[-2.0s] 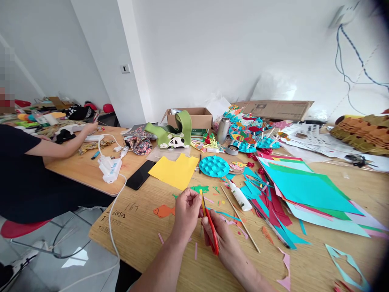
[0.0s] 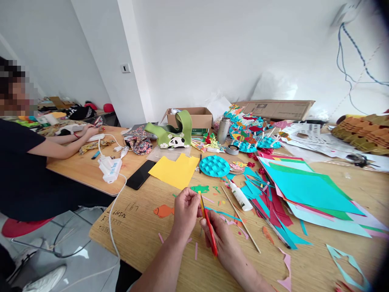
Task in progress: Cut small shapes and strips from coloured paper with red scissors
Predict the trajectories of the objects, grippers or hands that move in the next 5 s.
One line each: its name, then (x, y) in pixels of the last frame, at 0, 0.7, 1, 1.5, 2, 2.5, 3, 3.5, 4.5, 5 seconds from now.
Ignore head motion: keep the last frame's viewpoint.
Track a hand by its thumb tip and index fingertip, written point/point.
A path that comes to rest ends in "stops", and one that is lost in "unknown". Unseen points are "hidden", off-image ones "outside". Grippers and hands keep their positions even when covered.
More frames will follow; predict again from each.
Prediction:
red scissors: (210, 230) (210, 229) (210, 229) (209, 229) (209, 230) (209, 229) (210, 229) (210, 230) (242, 269) outside
yellow paper strip: (202, 208) (203, 210) (203, 210) (203, 211) (203, 210) (204, 211) (204, 211) (205, 214) (217, 274) (217, 274)
left hand: (200, 194)/(198, 200) (200, 195)/(198, 200) (200, 195)/(198, 201) (200, 195)/(198, 201) (200, 193)/(198, 199) (200, 195)/(199, 201) (200, 195)/(199, 200) (200, 195)/(199, 201) (208, 200)/(209, 207) (219, 210)/(217, 209)
right hand: (200, 218)/(199, 225) (199, 220)/(201, 226) (200, 220)/(200, 226) (200, 219)/(203, 228) (199, 219)/(201, 225) (199, 220)/(202, 229) (199, 220)/(204, 231) (199, 219)/(203, 228) (226, 227)/(232, 242) (264, 277)/(268, 285)

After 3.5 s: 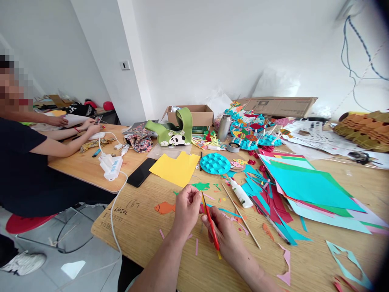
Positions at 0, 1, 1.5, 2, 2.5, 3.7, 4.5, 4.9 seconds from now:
red scissors: (211, 225) (242, 237) (266, 277) (264, 279) (270, 278) stops
yellow paper strip: (206, 211) (218, 269) (218, 269) (218, 269) (212, 263) outside (214, 257) (205, 212)
left hand: (201, 192)/(200, 198) (209, 197)/(210, 203) (220, 206)/(218, 206) unknown
right hand: (200, 216)/(204, 224) (226, 223)/(233, 238) (264, 271)/(268, 280) (246, 267)/(241, 269) (228, 269)/(225, 277) outside (222, 263)/(223, 274) (229, 218)/(217, 217)

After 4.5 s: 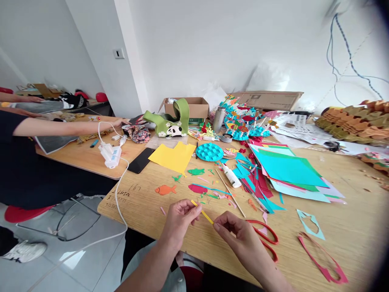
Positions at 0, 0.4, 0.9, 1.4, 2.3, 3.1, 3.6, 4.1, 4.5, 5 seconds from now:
yellow paper strip: (208, 218) (201, 187) (202, 171) (205, 175) (203, 188) (201, 186) (201, 187) (203, 187) stops
blue paper strip: (214, 190) (214, 190) (214, 190) (214, 190) (214, 190) (214, 190) (214, 190) (214, 190) (214, 190) (200, 172)
left hand: (203, 206)/(201, 212) (191, 179)/(189, 182) (189, 168)/(187, 169) (196, 170)/(194, 171) (208, 206)/(204, 191) stops
right hand: (214, 222)/(215, 231) (220, 191)/(211, 192) (215, 201)/(206, 204) (211, 178)/(209, 172) (209, 188)/(209, 192) (208, 186)/(207, 190) (208, 186)/(208, 191) (211, 186)/(210, 189) (213, 179)/(212, 184) (205, 183)/(206, 184)

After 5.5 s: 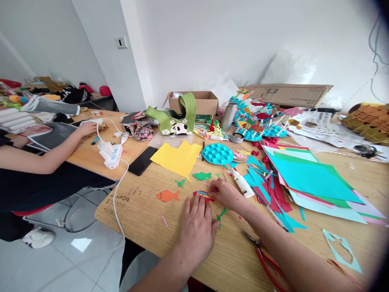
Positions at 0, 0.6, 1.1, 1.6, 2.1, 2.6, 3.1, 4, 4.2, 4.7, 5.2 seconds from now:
yellow paper strip: (209, 198) (209, 198) (209, 197) (210, 197) (212, 198) (214, 199) (211, 197) (210, 197) (208, 195) (208, 194) (213, 190)
blue paper strip: (205, 193) (206, 192) (207, 192) (209, 193) (217, 196) (218, 199) (214, 200) (222, 207) (224, 209) (225, 211) (230, 216)
right hand: (211, 193)/(211, 195) (213, 194)/(209, 194) (211, 193)/(206, 195) (212, 192)/(207, 193) (217, 200)/(218, 197) (221, 203)/(222, 200) (215, 197)/(217, 197) (213, 198)/(215, 202) (211, 198)/(213, 200) (212, 199)/(213, 202) (216, 198)/(219, 200)

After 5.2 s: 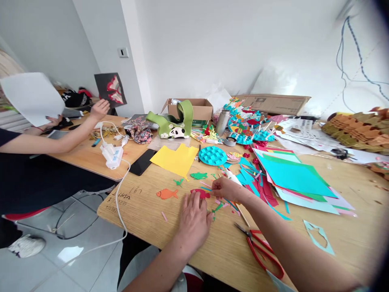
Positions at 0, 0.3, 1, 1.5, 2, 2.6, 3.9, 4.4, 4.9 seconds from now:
blue paper strip: (221, 197) (227, 198) (225, 209) (225, 207) (221, 206) (223, 211) stops
left hand: (211, 213)/(206, 202) (212, 211)/(206, 200) (214, 185)/(217, 191) (215, 183)/(215, 187) (212, 185)/(214, 187) stops

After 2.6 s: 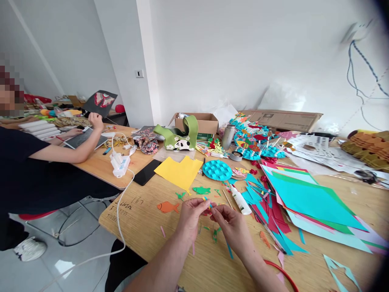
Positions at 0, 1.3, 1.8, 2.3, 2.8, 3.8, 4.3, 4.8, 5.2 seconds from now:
yellow paper strip: (207, 202) (207, 202) (207, 202) (208, 204) (210, 206) (211, 213) (210, 207) stops

